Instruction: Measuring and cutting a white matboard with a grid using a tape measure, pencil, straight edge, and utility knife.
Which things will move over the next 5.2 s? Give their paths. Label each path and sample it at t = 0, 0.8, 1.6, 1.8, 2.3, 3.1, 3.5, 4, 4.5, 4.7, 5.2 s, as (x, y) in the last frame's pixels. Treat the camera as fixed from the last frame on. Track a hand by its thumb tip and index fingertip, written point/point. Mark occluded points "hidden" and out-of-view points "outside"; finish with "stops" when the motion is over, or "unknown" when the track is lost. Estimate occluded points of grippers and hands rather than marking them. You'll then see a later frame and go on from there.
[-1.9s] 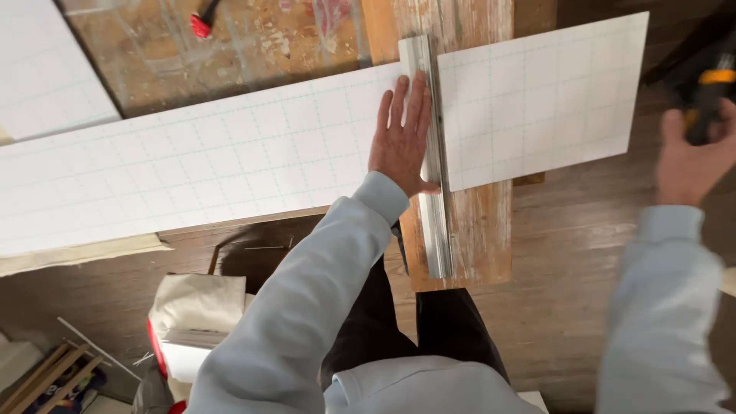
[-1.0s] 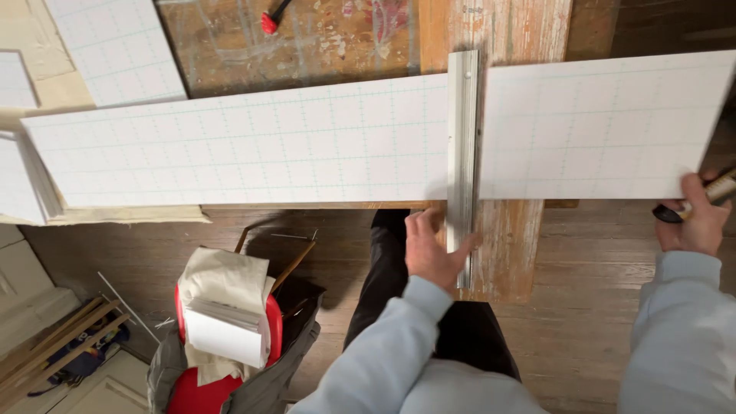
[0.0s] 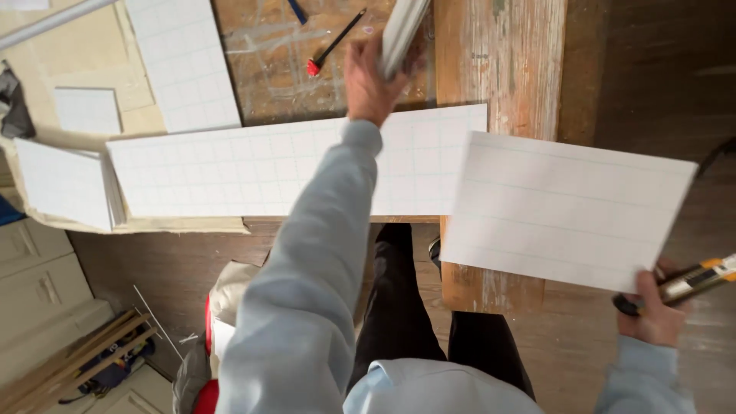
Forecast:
black and orange utility knife: (681, 285) (557, 229) (507, 201) (506, 198) (506, 198) (507, 203) (503, 206) (525, 233) (511, 217) (513, 215) (547, 161)
metal straight edge: (404, 29) (400, 36) (373, 46) stops
long white gridded matboard strip: (282, 167) (282, 167) (271, 151) (274, 152) (276, 151) (287, 150) (324, 150) (338, 148) (339, 149) (332, 151) (302, 160)
short white gridded matboard piece: (563, 210) (430, 163) (406, 150) (409, 150) (411, 150) (420, 154) (432, 155) (432, 165) (444, 162) stops
left hand: (398, 73)/(373, 34) (392, 64)/(379, 11) (364, 147)/(359, 110) (362, 145)/(358, 109) (363, 143)/(357, 108) (375, 146)/(370, 107) (429, 148)/(428, 101) (430, 147)/(426, 99) (433, 146)/(429, 102) (431, 144)/(428, 99) (418, 146)/(418, 105)
right hand: (641, 274)/(658, 268) (524, 232)/(535, 224) (478, 204)/(502, 195) (478, 203)/(503, 195) (477, 203)/(501, 197) (479, 205)/(500, 198) (480, 204)/(506, 197) (494, 230)/(516, 220) (495, 217)/(519, 212) (494, 215)/(517, 207) (526, 192)/(569, 169)

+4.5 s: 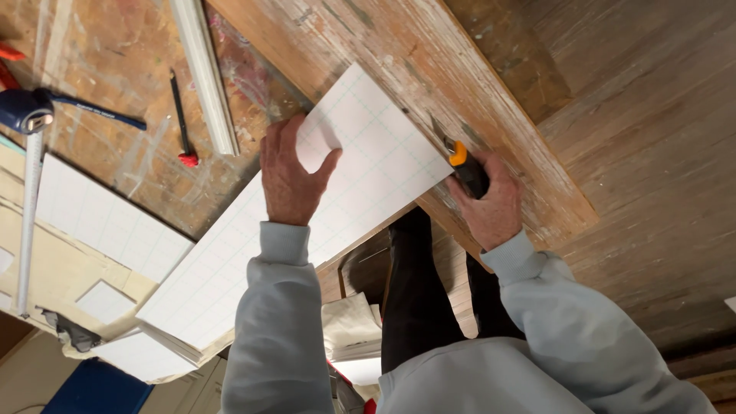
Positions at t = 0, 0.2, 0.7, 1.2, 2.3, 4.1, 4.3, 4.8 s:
black and orange utility knife: (465, 167) (457, 168) (407, 120) hidden (188, 284) stops
long white gridded matboard strip: (251, 228) (248, 234) (241, 249) (179, 309) hidden outside outside (98, 394)
short white gridded matboard piece: (359, 163) (355, 163) (363, 163) (312, 207) hidden (194, 310) (168, 340) (167, 335)
left hand: (340, 152)/(302, 117) (336, 153)/(298, 116) (330, 159)/(297, 124) (302, 212)/(257, 194) (309, 278)/(291, 268) (136, 403)/outside (137, 403)/(99, 413) (177, 333)/(156, 327)
right hand: (447, 179)/(468, 158) (445, 179)/(463, 156) (463, 132)/(488, 83) (300, 165)/(252, 135) unknown

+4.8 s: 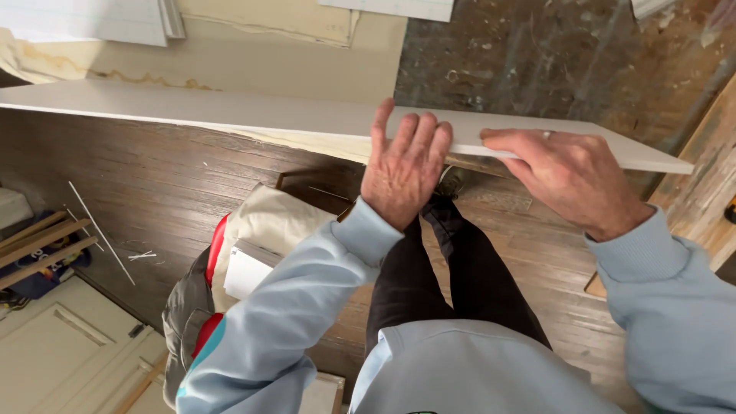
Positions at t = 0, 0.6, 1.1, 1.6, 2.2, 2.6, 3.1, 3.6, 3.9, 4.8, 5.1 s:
long white gridded matboard strip: (333, 120) (408, 128) (389, 125) (378, 121) (343, 120) (331, 119) (270, 74) outside outside outside outside
short white gridded matboard piece: (489, 152) (578, 158) (565, 149) (569, 149) (488, 137) (482, 134) (501, 107) (588, 52) (589, 8) outside outside
left hand: (439, 152)/(440, 124) (450, 150)/(457, 128) (444, 144)/(456, 120) (441, 144)/(449, 119) (437, 134)/(441, 121) (440, 136)/(441, 122) (405, 168)/(346, 149) (491, 86)/(481, 59) (484, 32)/outside (468, 8)/outside (472, 10)/outside
right hand: (504, 160)/(495, 141) (699, 198)/outside (653, 181)/outside (593, 181)/(651, 119) (490, 144)/(493, 128) (481, 141)/(489, 128) (533, 112)/(541, 90) (609, 76)/(641, 18) (607, 41)/outside (575, 18)/outside (570, 26)/outside

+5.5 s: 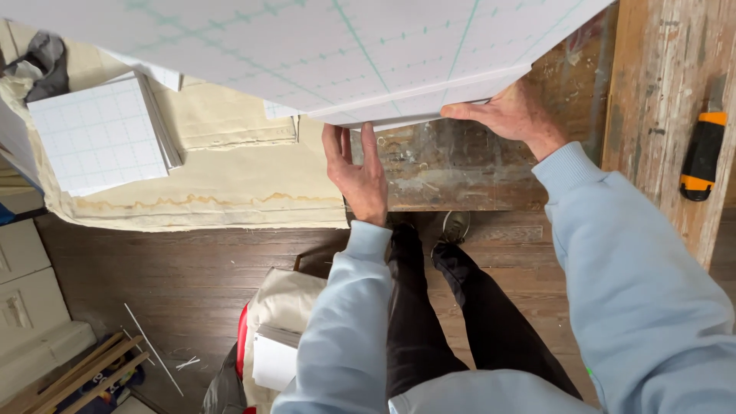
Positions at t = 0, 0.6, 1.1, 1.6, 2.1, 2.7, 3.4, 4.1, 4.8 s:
long white gridded matboard strip: (368, 40) (398, 41) (437, 39) (437, 43) (415, 47) (433, 40) (239, 127) (259, 210) (306, 202)
short white gridded matboard piece: (414, 103) (417, 105) (428, 100) (427, 105) (426, 106) (428, 99) (407, 159) (436, 184) (425, 193)
left hand: (372, 128)/(340, 110) (367, 133)/(327, 113) (363, 128)/(325, 110) (358, 132)/(325, 114) (360, 128)/(331, 114) (350, 126)/(322, 113) (368, 171)/(351, 157) (415, 204)/(403, 197) (397, 201)/(392, 189)
right hand: (447, 117)/(448, 86) (441, 117)/(444, 94) (444, 112)/(445, 87) (449, 115)/(449, 97) (450, 117)/(450, 99) (446, 112)/(448, 93) (449, 183)/(453, 159) (434, 190)/(431, 178) (448, 178)/(450, 178)

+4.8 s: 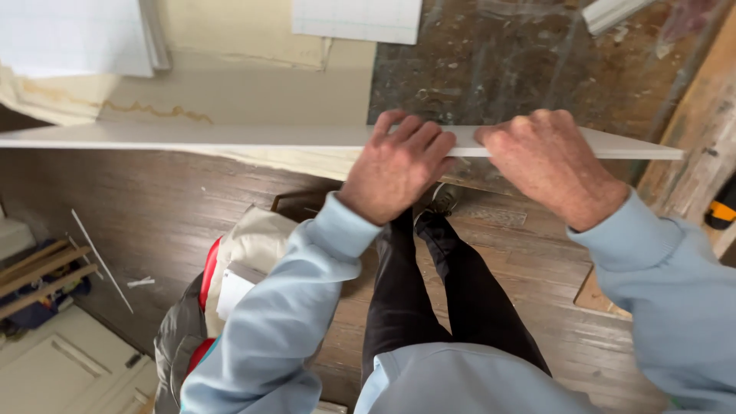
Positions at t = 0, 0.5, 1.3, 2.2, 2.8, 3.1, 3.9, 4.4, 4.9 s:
long white gridded matboard strip: (333, 138) (387, 139) (415, 124) (459, 135) (589, 123) (616, 119) (527, 119) (517, 119) (514, 115)
short white gridded matboard piece: (474, 152) (484, 155) (548, 147) (514, 147) (605, 144) (649, 146) (514, 146) (503, 146) (500, 142)
left hand: (442, 155)/(441, 140) (466, 160)/(469, 142) (480, 153)/(481, 133) (447, 152)/(462, 129) (544, 167)/(573, 130) (609, 153)/(676, 124) (612, 157)/(687, 149) stops
right hand: (500, 140)/(501, 140) (498, 146)/(494, 132) (660, 155)/(664, 137) (631, 156)/(693, 125) (639, 141)/(677, 129) (634, 154)/(681, 134) (579, 148)/(589, 127) (574, 146)/(588, 124) (580, 141)/(598, 119)

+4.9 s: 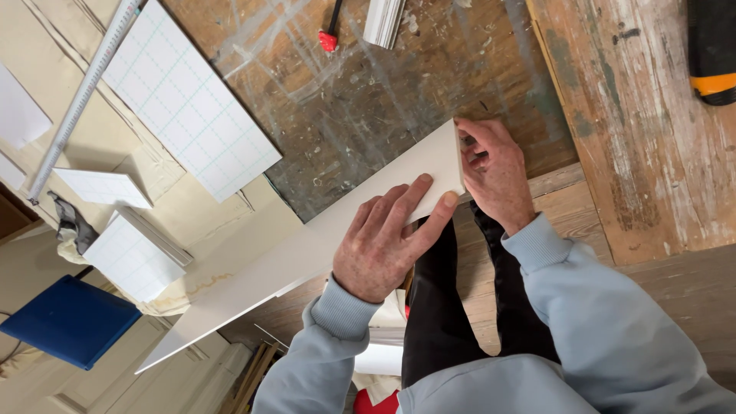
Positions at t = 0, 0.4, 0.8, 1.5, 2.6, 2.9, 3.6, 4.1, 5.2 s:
long white gridded matboard strip: (313, 244) (303, 245) (286, 258) (280, 260) (277, 258) (274, 256) (323, 244) (318, 244) (292, 258)
short white gridded matboard piece: (306, 281) (299, 278) (290, 280) (293, 276) (290, 275) (291, 270) (307, 283) (304, 283) (292, 286)
left hand: (413, 215)/(449, 194) (399, 213)/(446, 185) (410, 216)/(437, 183) (414, 218)/(421, 189) (414, 216)/(422, 190) (412, 213)/(426, 190) (404, 216)/(431, 195) (404, 219)/(429, 196) (406, 220)/(420, 202)
right hand: (451, 153)/(454, 121) (451, 166)/(452, 127) (443, 192)/(447, 153) (449, 191)/(455, 162) (453, 195)/(462, 161) (462, 184)/(466, 166) (459, 154)/(461, 120) (456, 151)/(457, 121) (440, 160)/(444, 123)

